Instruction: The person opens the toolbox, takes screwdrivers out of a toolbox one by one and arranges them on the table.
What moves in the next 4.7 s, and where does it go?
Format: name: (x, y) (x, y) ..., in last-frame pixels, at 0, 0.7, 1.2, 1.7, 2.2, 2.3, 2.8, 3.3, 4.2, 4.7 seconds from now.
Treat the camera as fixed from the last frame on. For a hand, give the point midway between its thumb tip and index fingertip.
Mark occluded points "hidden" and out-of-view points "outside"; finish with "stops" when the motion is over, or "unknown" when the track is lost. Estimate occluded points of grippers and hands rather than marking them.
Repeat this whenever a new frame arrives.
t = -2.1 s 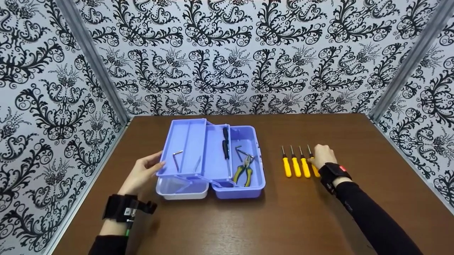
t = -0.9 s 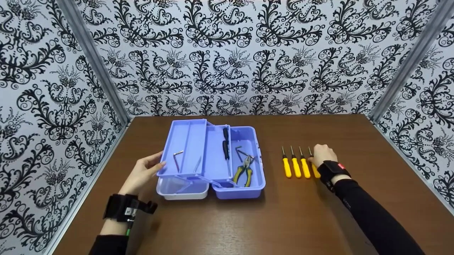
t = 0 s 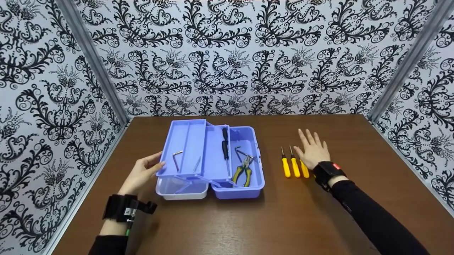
long black-handled screwdriver: (226, 154) (226, 154) (226, 154) (226, 154) (223, 158) (222, 159) (219, 163) (214, 163) (232, 146) (254, 147)
right hand: (299, 140) (266, 143) (240, 150) (225, 152) (226, 155) (226, 155) (218, 155) (217, 155) (238, 150) (257, 153)

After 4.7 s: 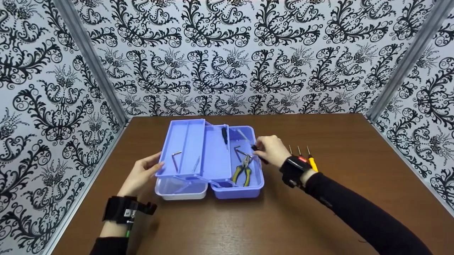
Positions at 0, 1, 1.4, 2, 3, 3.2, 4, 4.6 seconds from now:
long black-handled screwdriver: (253, 147) (312, 153) (327, 160) (323, 163) stops
right hand: (257, 152) (314, 157) (328, 165) (325, 168) (325, 166) (324, 166) (310, 139) (271, 137)

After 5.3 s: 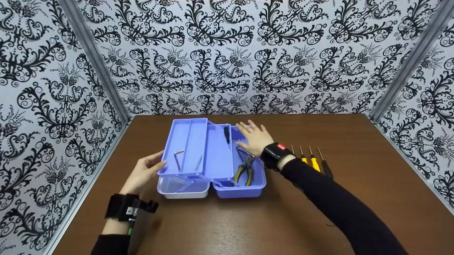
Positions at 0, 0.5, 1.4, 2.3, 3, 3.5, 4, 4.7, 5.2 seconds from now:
short black-handled screwdriver: (227, 135) (227, 135) (222, 130) (213, 139) (212, 141) (224, 147) (249, 159) (300, 161) (333, 161)
right hand: (238, 135) (224, 138) (224, 138) (218, 143) (216, 145) (226, 149) (250, 158) (299, 158) (334, 159)

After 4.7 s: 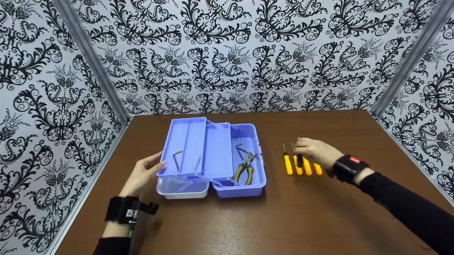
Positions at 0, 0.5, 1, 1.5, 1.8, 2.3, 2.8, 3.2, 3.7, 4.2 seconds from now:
short black-handled screwdriver: (300, 159) (334, 159) (338, 165) stops
right hand: (300, 156) (335, 156) (338, 164) (341, 166) (337, 165) (340, 162) (327, 146) (304, 150) (281, 157) (268, 158)

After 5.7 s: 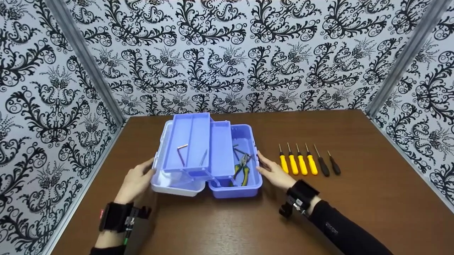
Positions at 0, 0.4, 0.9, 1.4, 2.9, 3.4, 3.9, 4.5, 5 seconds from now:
purple toolbox with white lid: (210, 159) (213, 158) (217, 156) (222, 155) (232, 154) stops
left hand: (156, 164) (162, 151) (170, 149) (187, 153) (243, 162) (250, 168) stops
right hand: (258, 161) (259, 161) (261, 161) (264, 155) (259, 158) (261, 158) (267, 156) (262, 144) (257, 150)

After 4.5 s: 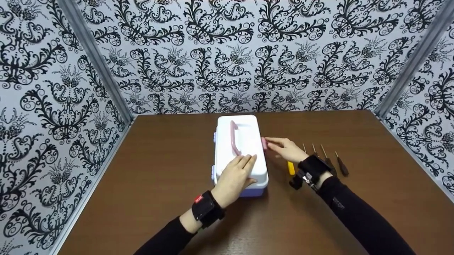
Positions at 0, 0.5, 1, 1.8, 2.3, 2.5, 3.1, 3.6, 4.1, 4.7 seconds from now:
purple toolbox with white lid: (240, 156) (241, 156) (240, 156) (240, 157) (240, 157) (240, 157) (240, 156) (230, 160) (211, 162) (191, 150)
left hand: (258, 170) (258, 170) (258, 170) (244, 162) (247, 161) (252, 162) (259, 168) (246, 174) (219, 176) (177, 160)
right hand: (268, 144) (264, 150) (263, 150) (267, 151) (278, 150) (279, 151) (280, 154) (283, 154) (287, 155) unknown

